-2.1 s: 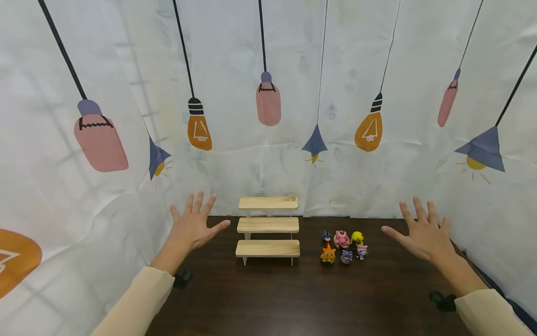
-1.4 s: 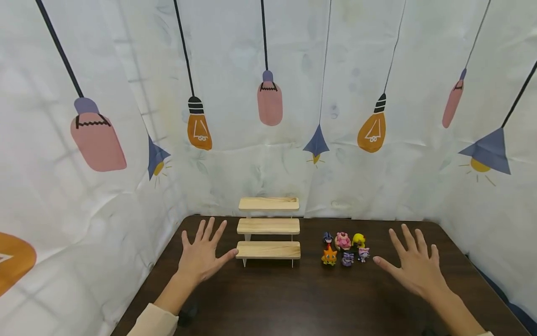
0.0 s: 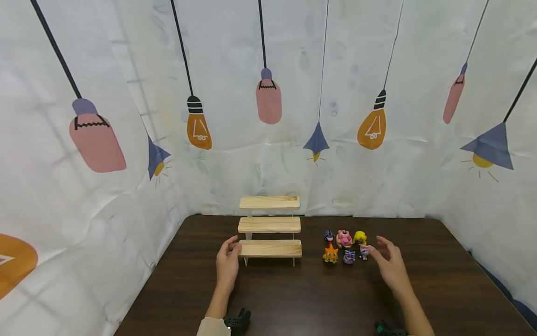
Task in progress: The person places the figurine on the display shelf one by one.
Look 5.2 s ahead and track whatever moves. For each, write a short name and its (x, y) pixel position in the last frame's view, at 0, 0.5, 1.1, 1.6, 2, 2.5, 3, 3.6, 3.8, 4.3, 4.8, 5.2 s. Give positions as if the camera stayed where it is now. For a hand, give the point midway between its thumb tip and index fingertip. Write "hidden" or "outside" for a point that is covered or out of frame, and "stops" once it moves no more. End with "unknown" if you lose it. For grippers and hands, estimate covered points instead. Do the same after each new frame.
pink and white figurine: (364, 252) (364, 252) (364, 251) (364, 250) (364, 251) (365, 249) (366, 245) (364, 238) (361, 235) (338, 236) (312, 244) (293, 242)
right hand: (368, 244) (366, 246) (359, 249) (358, 250) (357, 252) (358, 249) (359, 243) (356, 236) (352, 234) (329, 236) (301, 245) (281, 244)

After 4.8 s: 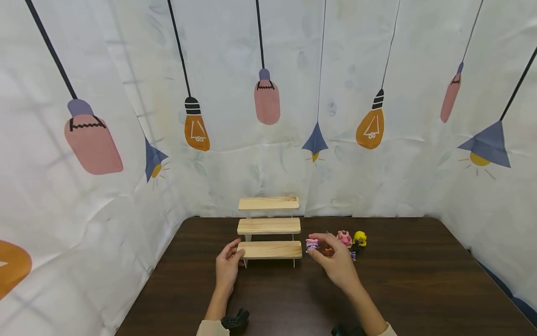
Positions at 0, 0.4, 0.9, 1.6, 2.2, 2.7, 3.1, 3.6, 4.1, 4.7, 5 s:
pink and white figurine: (312, 245) (293, 243) (272, 228) (255, 219) stops
right hand: (301, 246) (281, 245) (259, 229) (242, 219) (241, 219) (240, 218) (240, 218) (240, 218) (246, 221) (289, 240) (322, 238)

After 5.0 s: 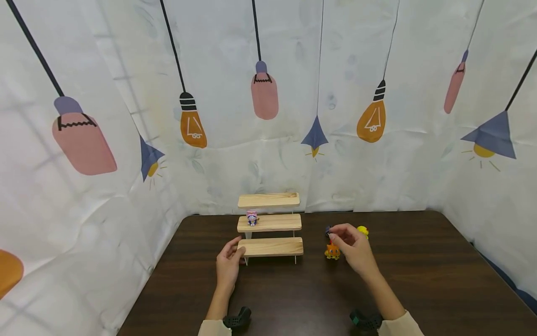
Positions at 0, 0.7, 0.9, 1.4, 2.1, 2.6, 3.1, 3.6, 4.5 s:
purple figurine with black ears: (351, 252) (351, 252) (351, 252) (351, 252) (352, 250) (351, 250) (352, 250) (353, 247) (351, 237)
right hand: (323, 235) (361, 234) (358, 240) (348, 248) (344, 250) (343, 250) (343, 249) (345, 245) (342, 237)

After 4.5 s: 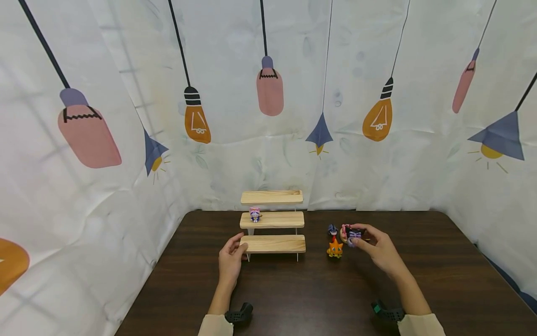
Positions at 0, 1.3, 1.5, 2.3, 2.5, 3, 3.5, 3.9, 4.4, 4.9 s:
purple figurine with black ears: (355, 236) (307, 227) (299, 223) (277, 214) (274, 213) stops
right hand: (346, 236) (296, 227) (287, 223) (266, 212) (263, 212) (261, 211) (261, 211) (261, 211) (262, 211) (287, 215)

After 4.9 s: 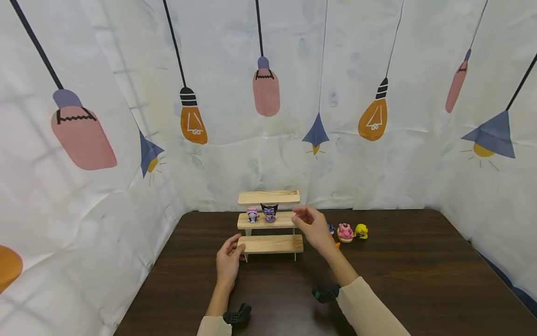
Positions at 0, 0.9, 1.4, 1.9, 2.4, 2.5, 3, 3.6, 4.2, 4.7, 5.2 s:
right hand: (284, 215) (340, 233) (333, 242) (326, 248) (325, 250) (325, 250) (325, 249) (327, 247) (328, 244) (328, 242) (327, 240)

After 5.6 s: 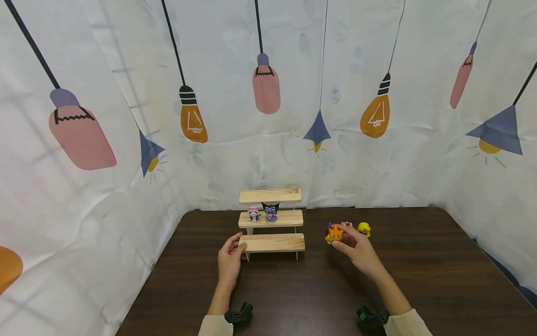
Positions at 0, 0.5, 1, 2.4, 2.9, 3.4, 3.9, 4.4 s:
orange star figurine: (335, 234) (332, 233) (318, 225) (289, 212) stops
right hand: (328, 236) (324, 235) (310, 226) (279, 213) (278, 212) (281, 212) stops

